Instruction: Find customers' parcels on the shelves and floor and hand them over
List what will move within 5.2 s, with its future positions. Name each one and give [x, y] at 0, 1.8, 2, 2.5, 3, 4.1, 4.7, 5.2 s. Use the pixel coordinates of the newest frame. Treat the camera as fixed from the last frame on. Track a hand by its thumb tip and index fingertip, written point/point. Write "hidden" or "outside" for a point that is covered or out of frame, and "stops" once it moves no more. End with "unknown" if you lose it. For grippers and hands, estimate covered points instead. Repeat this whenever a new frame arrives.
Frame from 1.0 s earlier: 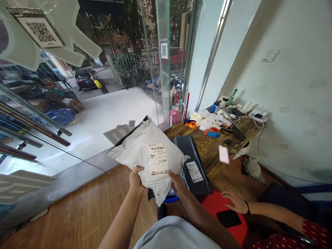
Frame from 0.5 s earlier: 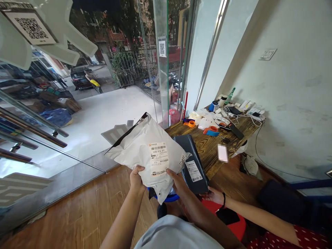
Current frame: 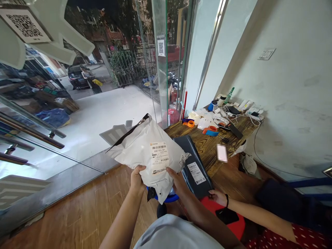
white plastic mailer bag: [150, 152] [199, 159] [199, 159] [199, 159] hidden hidden hidden hidden
black plastic mailer bag: [132, 129] [159, 158] [177, 156] [195, 158] [195, 158] [195, 158] hidden hidden
smartphone with lit screen: [222, 153] [222, 153] [222, 153] [231, 141] [225, 135] hidden hidden hidden
left hand: [145, 166]/[145, 158] [141, 154]/[141, 160] [164, 147]/[165, 149] [190, 154]/[189, 154] [193, 146]/[190, 146] unknown
right hand: [168, 168]/[170, 159] [170, 167]/[164, 166] [189, 161]/[190, 157] [228, 148]/[231, 148] [214, 145]/[221, 141] unknown

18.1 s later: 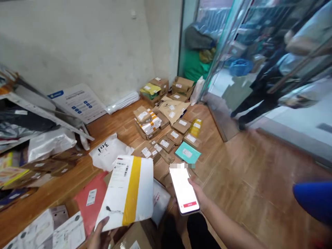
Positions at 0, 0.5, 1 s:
white parcel with yellow tape stripe: [128, 190] outside hidden
left hand: [113, 213]/[110, 210] outside unknown

